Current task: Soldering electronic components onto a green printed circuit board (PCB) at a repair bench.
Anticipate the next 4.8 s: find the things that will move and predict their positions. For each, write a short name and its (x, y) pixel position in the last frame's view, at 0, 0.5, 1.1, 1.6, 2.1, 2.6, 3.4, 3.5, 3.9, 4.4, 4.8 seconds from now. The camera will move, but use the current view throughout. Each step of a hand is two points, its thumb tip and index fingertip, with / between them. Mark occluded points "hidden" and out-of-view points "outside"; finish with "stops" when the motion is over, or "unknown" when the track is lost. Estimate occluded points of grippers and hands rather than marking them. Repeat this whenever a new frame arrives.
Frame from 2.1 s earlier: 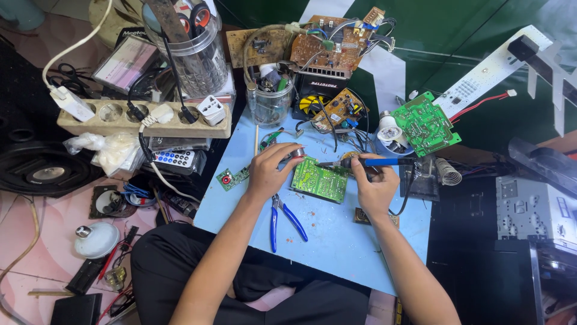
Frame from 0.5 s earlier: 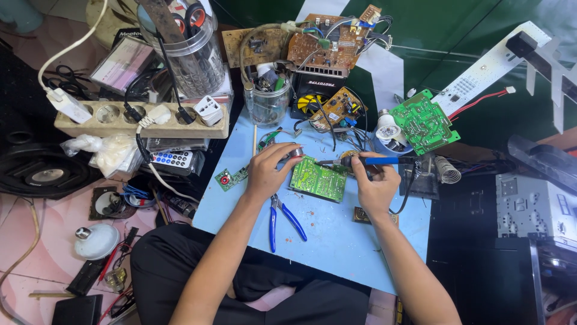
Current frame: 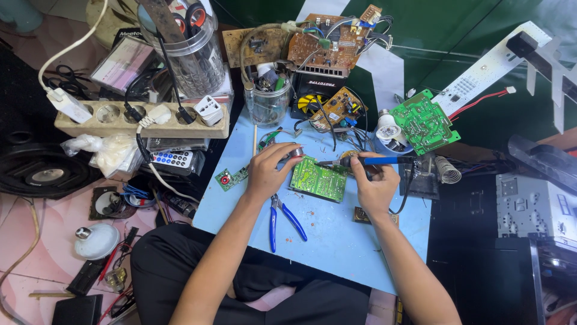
left hand: (301, 155)/(301, 146) (301, 156)/(301, 145) (301, 156)/(301, 146) (300, 155)/(300, 145) (295, 152)/(292, 141) (296, 151)/(293, 141) (295, 151)/(292, 142) (295, 151)/(292, 142) (296, 153)/(293, 143) (296, 152)/(292, 143) (293, 151)/(288, 141)

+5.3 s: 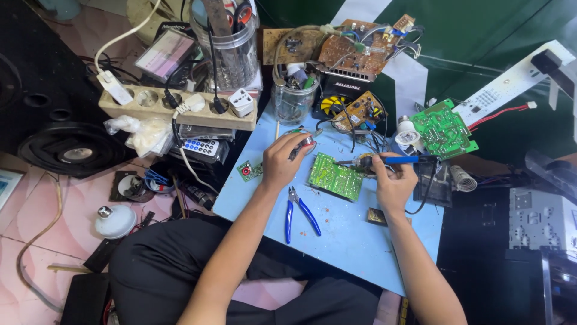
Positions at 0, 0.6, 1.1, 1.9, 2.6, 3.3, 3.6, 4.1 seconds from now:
blue-handled soldering iron: (386, 161) (392, 161) (397, 184) (394, 158) stops
small red spool of solder wire: (307, 140) (307, 139) (307, 156) (307, 129) (323, 142) (322, 139) (321, 140) (318, 136)
left hand: (314, 143)/(311, 134) (314, 141)/(311, 133) (307, 155)/(306, 148) (314, 134)/(310, 123) (328, 147)/(330, 137) (325, 144)/(327, 133) (324, 143)/(324, 132) (322, 140)/(320, 130)
right hand: (376, 155)/(381, 153) (382, 156)/(387, 154) (387, 173)/(392, 172) (384, 154)/(389, 152) stops

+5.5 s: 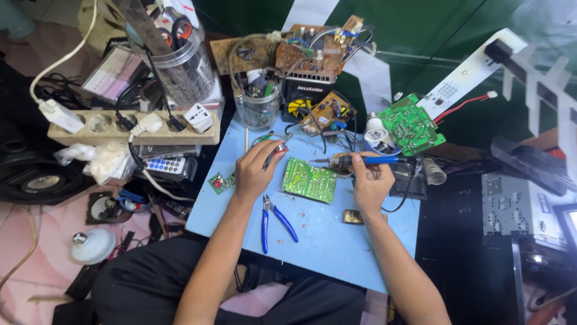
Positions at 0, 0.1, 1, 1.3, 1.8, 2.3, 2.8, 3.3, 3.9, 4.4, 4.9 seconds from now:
blue-handled soldering iron: (364, 160) (366, 161) (364, 161) (365, 159) (364, 157) (362, 164) (345, 179) (356, 162) stops
left hand: (286, 151)/(282, 142) (286, 151)/(282, 142) (279, 150)/(277, 141) (279, 153)/(276, 145) (278, 153)/(275, 145) (275, 153)/(272, 144) (275, 155)/(272, 146) (279, 156)/(277, 145) (288, 159)/(289, 153) (282, 157)/(293, 153) (280, 155)/(286, 147)
right hand: (355, 156)/(358, 154) (357, 155)/(360, 154) (354, 155)/(357, 154) (358, 155)/(360, 152) (353, 153)/(359, 151) (353, 159)/(356, 157) (331, 174)/(339, 171) (344, 161)/(352, 154) (347, 166)/(354, 159) stops

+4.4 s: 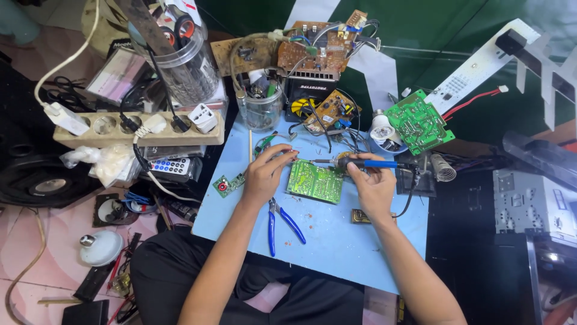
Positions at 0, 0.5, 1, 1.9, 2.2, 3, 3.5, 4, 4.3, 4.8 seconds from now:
left hand: (286, 157)/(297, 153) (285, 154)/(290, 147) (290, 158)/(295, 150) (296, 163)/(296, 155) stops

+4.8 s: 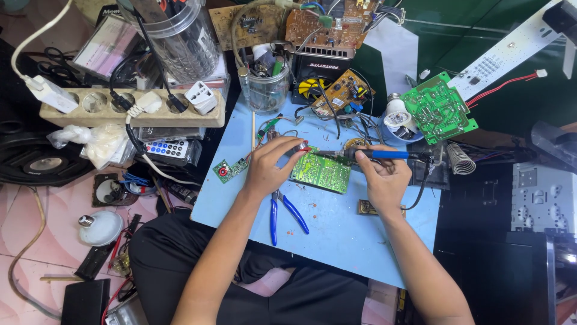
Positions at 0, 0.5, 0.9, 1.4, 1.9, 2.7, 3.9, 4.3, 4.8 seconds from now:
right hand: (361, 154)/(370, 148) (361, 153)/(370, 148) (357, 155)/(366, 149) (354, 156)/(364, 151) (352, 158)/(364, 152) stops

